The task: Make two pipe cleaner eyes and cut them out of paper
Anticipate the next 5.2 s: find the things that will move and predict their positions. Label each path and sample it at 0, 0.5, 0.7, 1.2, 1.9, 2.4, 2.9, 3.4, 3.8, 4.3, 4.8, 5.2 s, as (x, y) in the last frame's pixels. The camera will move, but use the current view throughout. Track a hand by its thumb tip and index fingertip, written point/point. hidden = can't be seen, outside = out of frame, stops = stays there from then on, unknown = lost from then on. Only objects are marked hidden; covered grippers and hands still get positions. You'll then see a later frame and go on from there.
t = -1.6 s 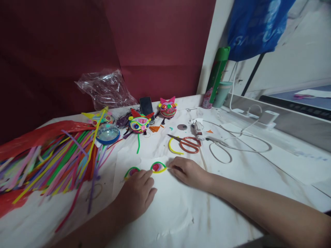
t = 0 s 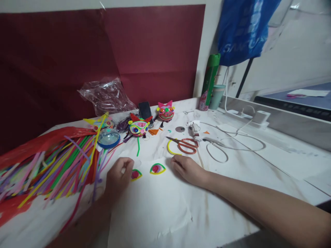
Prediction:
white paper sheet with two pipe cleaner eyes: (150, 197) (150, 197) (150, 197) (150, 197) (150, 197) (150, 197) (147, 204) (147, 207) (152, 208) (154, 204) (153, 197) (152, 198)
left hand: (131, 162)/(132, 164) (127, 160)/(130, 162) (153, 187)/(158, 187) (158, 197)/(162, 187) (129, 162)/(131, 160) (137, 172)/(141, 167) (131, 164)/(135, 161) (140, 170)/(143, 162) (142, 173)/(146, 165) (141, 171)/(139, 156) (139, 173)/(139, 157) (139, 175)/(140, 159)
right hand: (173, 163)/(173, 168) (173, 163)/(171, 166) (171, 167)/(165, 170) (168, 172)/(163, 174) (171, 163)/(174, 167) (173, 160)/(173, 161) (162, 164)/(161, 164) (163, 163)/(161, 164) (167, 171)/(165, 168) (161, 160)/(158, 161) (155, 163)/(160, 162) (154, 161)/(161, 164)

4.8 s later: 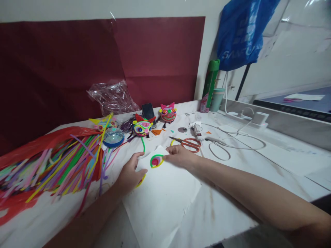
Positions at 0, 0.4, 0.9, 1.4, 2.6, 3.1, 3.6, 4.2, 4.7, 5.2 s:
white paper sheet with two pipe cleaner eyes: (159, 193) (158, 194) (160, 195) (157, 202) (154, 168) (154, 169) (156, 155) (152, 167) (146, 169) (147, 167)
left hand: (144, 169)/(144, 155) (145, 171)/(145, 156) (145, 170)/(146, 157) (150, 178)/(153, 168) (121, 147)/(120, 147) (135, 155)/(135, 154) (91, 141)/(95, 149) (134, 154)/(134, 150) (134, 156)/(131, 152) unknown
right hand: (161, 159)/(165, 159) (160, 157)/(166, 161) (160, 160)/(167, 161) (157, 165)/(165, 168) (166, 146)/(167, 146) (165, 148)/(169, 147) (170, 138)/(172, 138) (167, 141)/(169, 143) (219, 116)/(214, 114) (182, 143)/(183, 141)

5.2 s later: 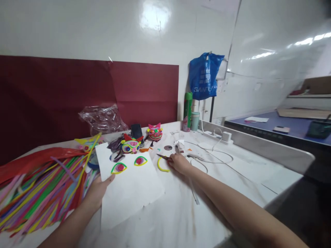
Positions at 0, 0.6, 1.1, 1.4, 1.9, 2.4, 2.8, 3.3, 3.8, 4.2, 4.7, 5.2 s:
white paper sheet with two pipe cleaner eyes: (134, 188) (135, 185) (144, 192) (144, 195) (145, 213) (146, 221) (146, 227) (145, 241) (142, 237) (145, 239) (147, 188) (149, 180)
red-handled scissors: (168, 159) (173, 155) (174, 160) (169, 161) (164, 172) (160, 176) (158, 180) (155, 188) (159, 176) (156, 187) (166, 162) (169, 161)
right hand: (168, 161)/(169, 159) (167, 154)/(170, 157) (161, 169)/(165, 161) (161, 171)/(165, 164) (159, 184)/(163, 177) (155, 187)/(158, 178) (155, 191)/(158, 182) (152, 199)/(153, 188) (154, 184)/(157, 176) (155, 194)/(154, 188) (162, 166)/(165, 161) (164, 162)/(169, 156)

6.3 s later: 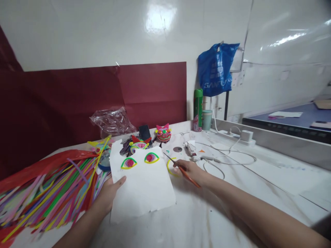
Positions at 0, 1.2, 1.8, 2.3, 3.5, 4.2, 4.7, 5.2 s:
white paper sheet with two pipe cleaner eyes: (143, 182) (146, 181) (146, 183) (146, 183) (148, 186) stops
left hand: (129, 178)/(128, 171) (132, 178)/(130, 170) (130, 179)/(130, 170) (130, 179)/(130, 170) (133, 179)/(133, 174) (134, 180)/(134, 176) unknown
right hand: (173, 170)/(175, 171) (172, 171)/(179, 176) (171, 173)/(182, 178) stops

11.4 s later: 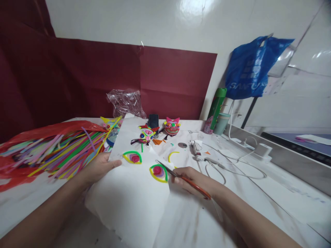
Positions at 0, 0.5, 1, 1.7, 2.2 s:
white paper sheet with two pipe cleaner eyes: (133, 192) (133, 191) (132, 190) (126, 174) hidden
red-handled scissors: (182, 178) (183, 177) (182, 177) (189, 162) (181, 169)
right hand: (174, 179)/(177, 186) (173, 178)/(180, 185) (174, 178)/(175, 185) (176, 159)/(183, 166) (166, 177)/(171, 170)

